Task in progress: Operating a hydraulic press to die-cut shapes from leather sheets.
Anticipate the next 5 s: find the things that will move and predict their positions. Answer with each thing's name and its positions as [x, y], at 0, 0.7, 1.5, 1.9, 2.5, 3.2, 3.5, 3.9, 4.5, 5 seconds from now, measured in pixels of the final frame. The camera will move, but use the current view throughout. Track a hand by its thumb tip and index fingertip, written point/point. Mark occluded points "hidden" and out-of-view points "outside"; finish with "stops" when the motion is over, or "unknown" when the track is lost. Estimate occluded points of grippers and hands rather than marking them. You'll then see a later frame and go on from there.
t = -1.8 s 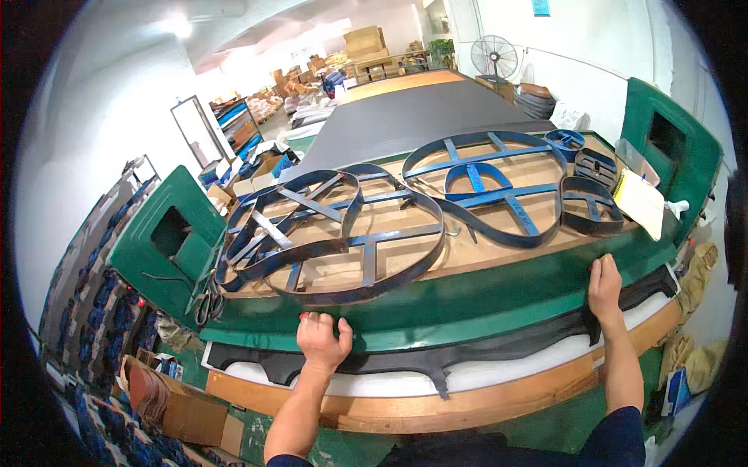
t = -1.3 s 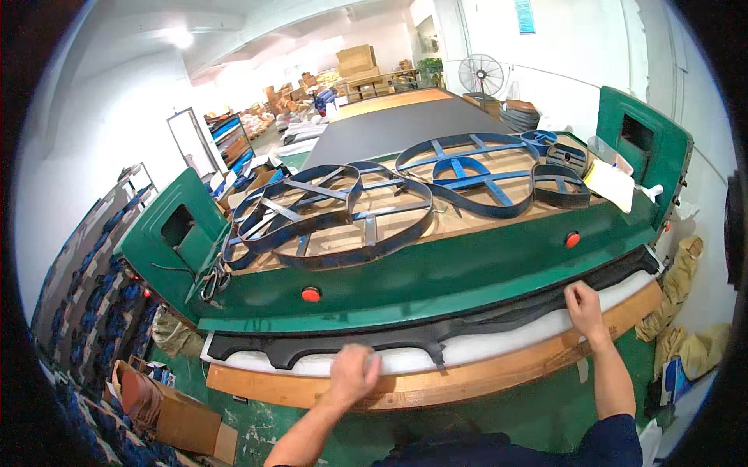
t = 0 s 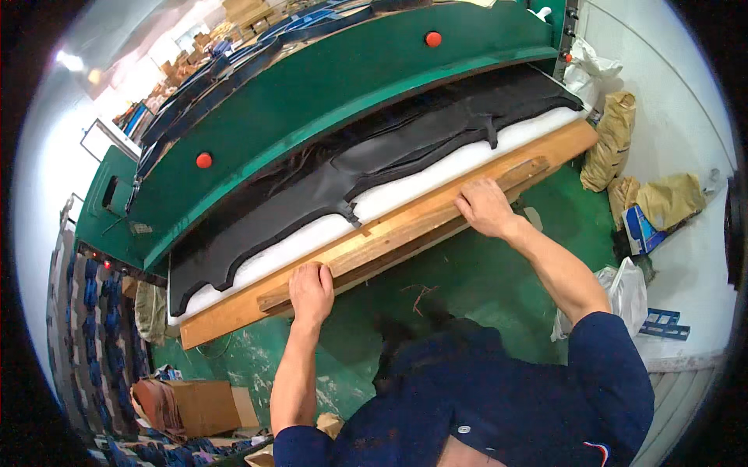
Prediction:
oblong steel cutting die with three blue crossbars: hidden [393, 132] [399, 141] [399, 141] [394, 140] [394, 138] [388, 127] [402, 139] [391, 108] [376, 118]
wooden sliding tray with white cutting board: [374, 242] [389, 274] [396, 292] stops
stack of black leather sheets: [327, 187] [337, 190] [338, 201] stops
left hand: [325, 269]/[321, 269] [339, 311]/[335, 307] [321, 172]/[313, 149] [308, 176]/[292, 164] [313, 170]/[296, 160] stops
right hand: [459, 201]/[467, 199] [480, 224]/[492, 226] [392, 115]/[381, 97] [372, 117]/[373, 100] [363, 149]/[366, 138] [366, 153]/[378, 141] [364, 138]/[374, 131] [412, 128]/[420, 116] [398, 110]/[405, 106] [377, 123]/[388, 124]

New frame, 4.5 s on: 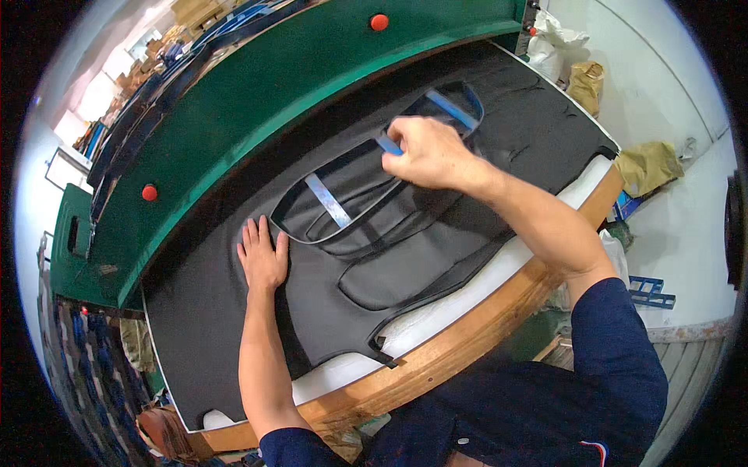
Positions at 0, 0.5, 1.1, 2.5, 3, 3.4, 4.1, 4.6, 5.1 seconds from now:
oblong steel cutting die with three blue crossbars: [383, 158] [357, 153] [361, 153] [369, 157] [369, 157] [376, 163] [389, 190] [389, 190] [382, 186]
wooden sliding tray with white cutting board: [409, 374] [409, 374] [409, 374] [409, 374] [409, 374] [409, 374] [409, 374] [422, 395] [426, 396]
stack of black leather sheets: [321, 263] [321, 263] [321, 263] [321, 263] [321, 263] [321, 263] [321, 263] [321, 263] [317, 277]
right hand: [391, 157]/[398, 145] [357, 156]/[369, 153] [357, 158]/[367, 155] [369, 157]/[382, 156] [365, 158]/[375, 158] [373, 165]/[383, 159] [531, 296]/[530, 295] [524, 315]/[523, 316] [531, 319]/[528, 318]

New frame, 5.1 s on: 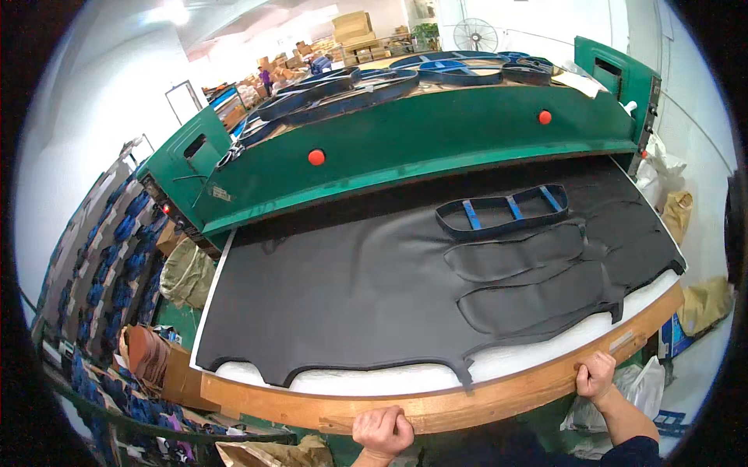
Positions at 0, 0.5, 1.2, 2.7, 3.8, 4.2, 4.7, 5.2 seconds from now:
oblong steel cutting die with three blue crossbars: [508, 210] [495, 188] hidden hidden hidden hidden hidden [496, 189]
wooden sliding tray with white cutting board: [473, 406] [462, 358] [455, 308] [459, 297] [459, 297] [452, 307] [453, 316] [467, 343]
stack of black leather sheets: [427, 269] [421, 246] [420, 241] [429, 232] [429, 232] [429, 232] [426, 245] [434, 245]
left hand: [397, 415]/[398, 411] [395, 365]/[392, 365] [384, 324]/[380, 322] [422, 109]/[435, 129] [472, 236]/[458, 223] [412, 311]/[405, 317] [412, 321]/[404, 326] [436, 363]/[423, 362]
right hand: [582, 368]/[580, 365] [571, 322]/[571, 322] [554, 263]/[555, 266] [552, 130]/[557, 135] [538, 231]/[539, 231] [528, 281]/[532, 282] [530, 297]/[532, 300] [548, 320]/[553, 326]

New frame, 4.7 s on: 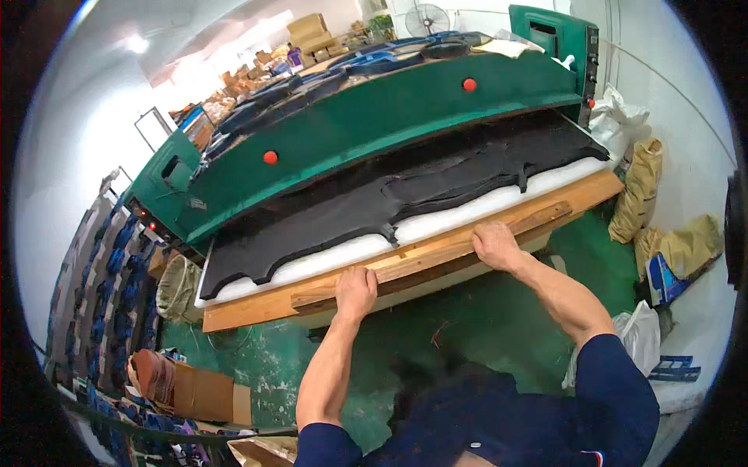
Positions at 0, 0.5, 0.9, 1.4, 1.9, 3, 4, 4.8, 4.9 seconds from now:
oblong steel cutting die with three blue crossbars: hidden [432, 149] [440, 152] [437, 154] [438, 157] [439, 152] [428, 139] [317, 260] [316, 256]
wooden sliding tray with white cutting board: [406, 262] [421, 283] [434, 297] [428, 312] stops
stack of black leather sheets: [374, 205] [380, 204] [389, 212] [379, 219] stops
left hand: [371, 272]/[366, 279] [395, 305]/[385, 306] [408, 333]/[399, 319] [287, 229]/[273, 221] [292, 229]/[277, 222] unknown
right hand: [476, 236]/[481, 240] [497, 254]/[503, 259] [493, 268]/[496, 265] [348, 202]/[357, 179] [419, 173]/[423, 168] [413, 162]/[419, 159] [433, 136]/[431, 125] [341, 262]/[333, 267] [341, 252]/[324, 255]

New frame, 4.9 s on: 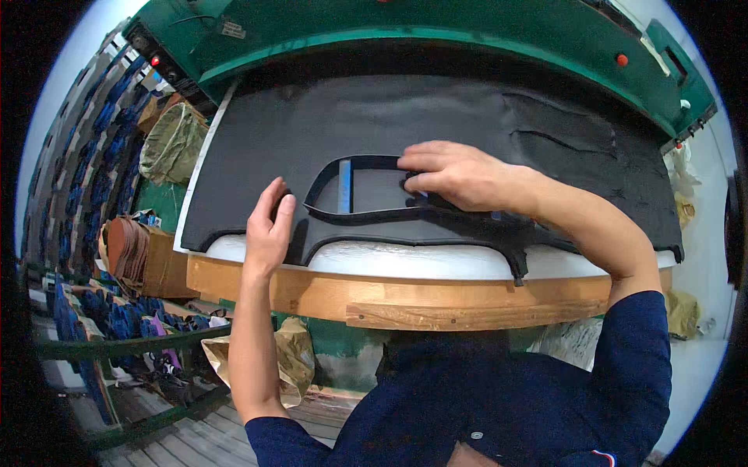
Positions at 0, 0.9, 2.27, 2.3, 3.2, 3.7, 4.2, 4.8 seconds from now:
oblong steel cutting die with three blue crossbars: [415, 188] [420, 198] [411, 203] [413, 202] [405, 203] [376, 203] [390, 199] [408, 208]
wooden sliding tray with white cutting board: [514, 302] [514, 302] [514, 302] [514, 302] [514, 302] [514, 302] [489, 309] [495, 306]
left hand: [287, 198]/[280, 181] [275, 217]/[280, 199] [294, 217]/[295, 201] [296, 216]/[297, 200] [285, 218]/[286, 200] [270, 219]/[274, 204] [284, 216]/[288, 204] [380, 322]/[377, 317]
right hand: [436, 184]/[412, 181] [510, 189]/[502, 177] [522, 193]/[515, 184] [523, 193]/[516, 185] [513, 195]/[508, 185] [593, 236]/[590, 228] [613, 282]/[611, 282] [601, 295]/[601, 293]

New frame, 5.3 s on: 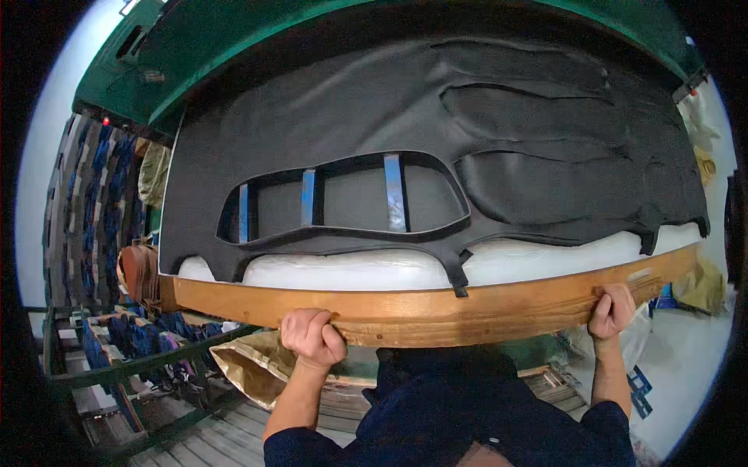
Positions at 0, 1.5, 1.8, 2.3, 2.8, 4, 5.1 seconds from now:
oblong steel cutting die with three blue crossbars: [325, 197] hidden hidden hidden hidden hidden [325, 51]
wooden sliding tray with white cutting board: [465, 315] [438, 96] [440, 96] [440, 96] [440, 96] [441, 92] [440, 118]
stack of black leather sheets: [415, 123] [416, 49] [419, 39] [419, 39] [419, 39] [419, 39] [401, 46]
left hand: [328, 323]/[328, 314] [329, 117]/[326, 127] [292, 39]/[289, 40] [289, 18]/[281, 27] [296, 18]/[289, 27] [342, 102]/[336, 116] [341, 129]/[333, 137]
right hand: [606, 294]/[604, 288] [563, 99]/[566, 105] [621, 35]/[618, 41] [602, 15]/[603, 22] [605, 17]/[606, 25] [537, 88]/[542, 97] [534, 119]/[536, 115]

